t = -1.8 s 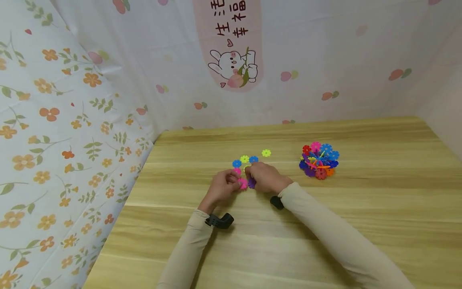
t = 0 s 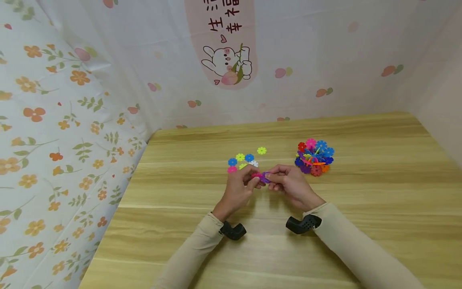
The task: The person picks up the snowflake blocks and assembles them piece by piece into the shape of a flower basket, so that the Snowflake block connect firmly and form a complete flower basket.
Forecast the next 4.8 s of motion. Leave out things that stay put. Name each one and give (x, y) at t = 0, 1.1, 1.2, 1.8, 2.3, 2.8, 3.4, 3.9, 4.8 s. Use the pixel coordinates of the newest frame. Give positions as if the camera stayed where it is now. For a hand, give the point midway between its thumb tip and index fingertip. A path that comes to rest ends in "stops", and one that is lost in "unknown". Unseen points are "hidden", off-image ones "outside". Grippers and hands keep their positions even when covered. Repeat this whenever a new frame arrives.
pink snowflake block: (258, 177) (236, 174) (237, 173) (242, 173) (253, 177) (255, 179) (248, 184) (238, 177) (245, 180)
purple snowflake block: (266, 177) (245, 172) (247, 171) (252, 172) (263, 176) (265, 179) (256, 182) (245, 175) (253, 178)
white snowflake block: (254, 164) (254, 164) (253, 163) (265, 170) (272, 174) (274, 178) (265, 181) (253, 171) (262, 176)
yellow snowflake block: (261, 150) (261, 150) (261, 150) (261, 150) (261, 150) (261, 150) (261, 150) (262, 154) (264, 160)
left hand: (264, 177) (251, 173) (252, 172) (257, 172) (269, 177) (271, 179) (266, 183) (258, 171) (267, 177)
right hand: (268, 176) (257, 166) (257, 166) (266, 172) (275, 178) (278, 181) (268, 182) (259, 151) (266, 161)

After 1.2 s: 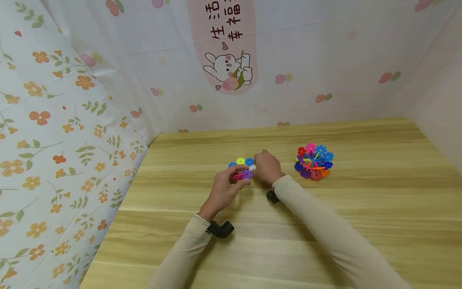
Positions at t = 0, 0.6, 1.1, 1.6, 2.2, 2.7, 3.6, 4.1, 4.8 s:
pink snowflake block: (238, 177) (243, 177) (253, 180) (255, 182) (249, 187) (239, 181) (245, 184) (248, 182) (249, 186)
purple snowflake block: (247, 174) (252, 175) (263, 180) (265, 183) (256, 186) (245, 178) (253, 181) (256, 181) (258, 185)
white snowflake block: (253, 167) (265, 173) (272, 177) (274, 181) (264, 184) (253, 174) (262, 178) stops
yellow snowflake block: (261, 154) (261, 154) (261, 154) (261, 154) (261, 154) (263, 158) (264, 164) (276, 178) (275, 181)
left hand: (252, 176) (257, 176) (269, 180) (271, 182) (266, 186) (258, 175) (267, 180) (270, 181) (270, 185)
right hand: (257, 170) (266, 175) (275, 181) (278, 184) (268, 186) (260, 155) (266, 165) (278, 178) (277, 181)

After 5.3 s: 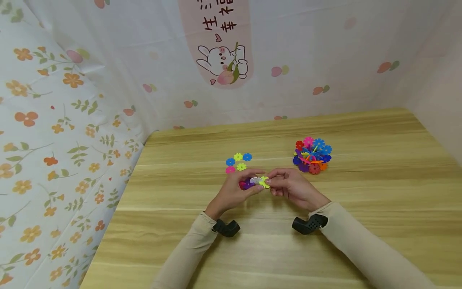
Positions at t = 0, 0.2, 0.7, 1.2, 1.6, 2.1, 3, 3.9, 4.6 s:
purple snowflake block: (249, 185) (240, 186) (238, 188) (239, 187) (240, 183) (245, 184) (234, 179) hidden hidden
white snowflake block: (255, 181) (246, 180) (244, 184) (246, 184) (247, 178) (250, 180) (241, 175) (229, 163) (238, 170)
yellow snowflake block: (264, 182) (256, 183) (255, 185) (256, 183) (257, 179) (261, 180) (250, 176) (238, 162) (246, 168)
blue snowflake block: (247, 157) (247, 157) (246, 157) (255, 167) (268, 175) (271, 181) (259, 176) (247, 159) (255, 164)
yellow snowflake block: (241, 167) (241, 167) (241, 167) (241, 167) (241, 167) (241, 167) hidden (243, 168) (265, 178)
left hand: (268, 181) (261, 183) (258, 187) (261, 184) (262, 180) (266, 183) (256, 177) (242, 161) (257, 167)
right hand: (268, 181) (261, 176) (250, 158) (259, 165) (272, 177) (275, 183) (262, 174) (247, 169) (269, 176)

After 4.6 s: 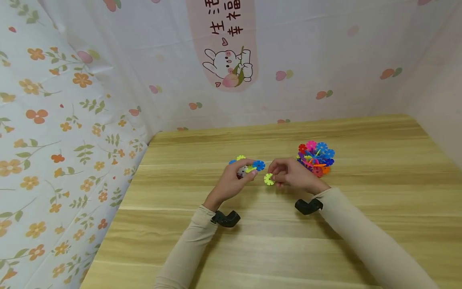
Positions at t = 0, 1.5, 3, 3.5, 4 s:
yellow snowflake block: (250, 169) (246, 173) (236, 174) (245, 177) (249, 179)
blue snowflake block: (258, 165) (255, 168) (242, 169) (252, 173) (256, 175)
yellow snowflake block: (269, 179) (264, 174) (252, 171) (261, 174) (265, 178)
yellow snowflake block: (240, 158) (240, 158) (259, 168) (272, 175) (275, 179)
left hand: (260, 168) (261, 173) (255, 173) (265, 176) (269, 179)
right hand: (272, 178) (268, 171) (261, 169) (275, 177) (278, 181)

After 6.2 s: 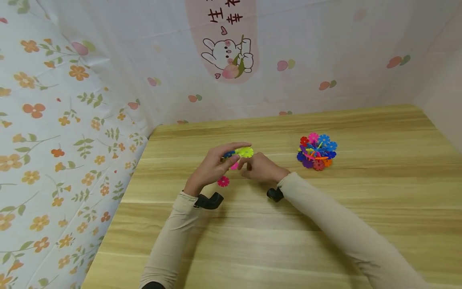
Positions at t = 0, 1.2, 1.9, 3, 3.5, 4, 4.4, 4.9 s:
pink snowflake block: (223, 181) (247, 196) (243, 194) (223, 181) (233, 183) (248, 182) (248, 186) (252, 188)
blue snowflake block: (228, 154) (253, 165) (247, 165) (226, 152) (237, 157) (246, 163) (248, 167) (250, 166)
yellow snowflake block: (238, 151) hidden (256, 162) (235, 149) (245, 153) (254, 161) (257, 165) (259, 164)
yellow snowflake block: (247, 152) (270, 163) (265, 162) (243, 148) (254, 152) (263, 160) (265, 163) (267, 161)
pink snowflake block: (235, 165) (281, 168) (273, 168) (252, 154) (262, 158) (272, 162) (274, 166) (275, 165)
blue snowflake block: (234, 156) (234, 156) (234, 156) (251, 166) (259, 170) (282, 166) stops
left hand: (248, 152) (272, 162) (265, 161) (245, 148) (255, 153) (264, 161) (266, 165) (267, 165)
right hand: (244, 171) (283, 172) (274, 171) unknown

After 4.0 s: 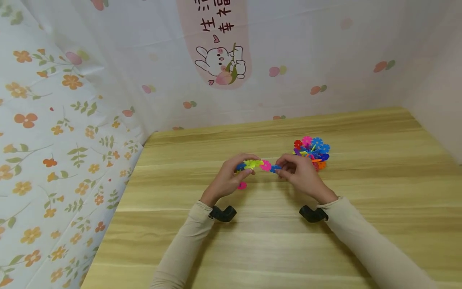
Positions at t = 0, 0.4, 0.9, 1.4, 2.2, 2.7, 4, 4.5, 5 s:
multicolored snowflake block basket: (312, 152) (312, 152) (312, 152) (312, 152) (312, 152) (312, 152) (312, 152) (305, 159) (262, 185)
pink snowflake block: (243, 185) (243, 190) (247, 191) (251, 196) (247, 170) (245, 170) (237, 164) stops
purple snowflake block: hidden hidden hidden (247, 190) (247, 161) (245, 162) (239, 158) stops
white snowflake block: hidden hidden hidden (246, 184) (247, 153) (245, 153) (241, 153) stops
blue snowflake block: (240, 167) (243, 170) (244, 170) (243, 167) (264, 147) (260, 147) (252, 148) stops
yellow snowflake block: (249, 165) (251, 169) (254, 167) (261, 161) (272, 151) (267, 152) (259, 149) stops
yellow snowflake block: (257, 164) (259, 166) (261, 165) (259, 160) (280, 156) (274, 156) (265, 151) stops
pink snowflake block: (266, 165) (268, 170) (269, 168) (269, 164) (280, 164) (274, 164) hidden hidden (268, 156)
left hand: (259, 165) (261, 168) (261, 168) (261, 162) (252, 174) (248, 172) (293, 156) (298, 158) (255, 183)
right hand: (278, 171) (281, 173) (281, 172) (280, 168) (285, 174) (276, 174) (330, 136) (324, 151) (282, 178)

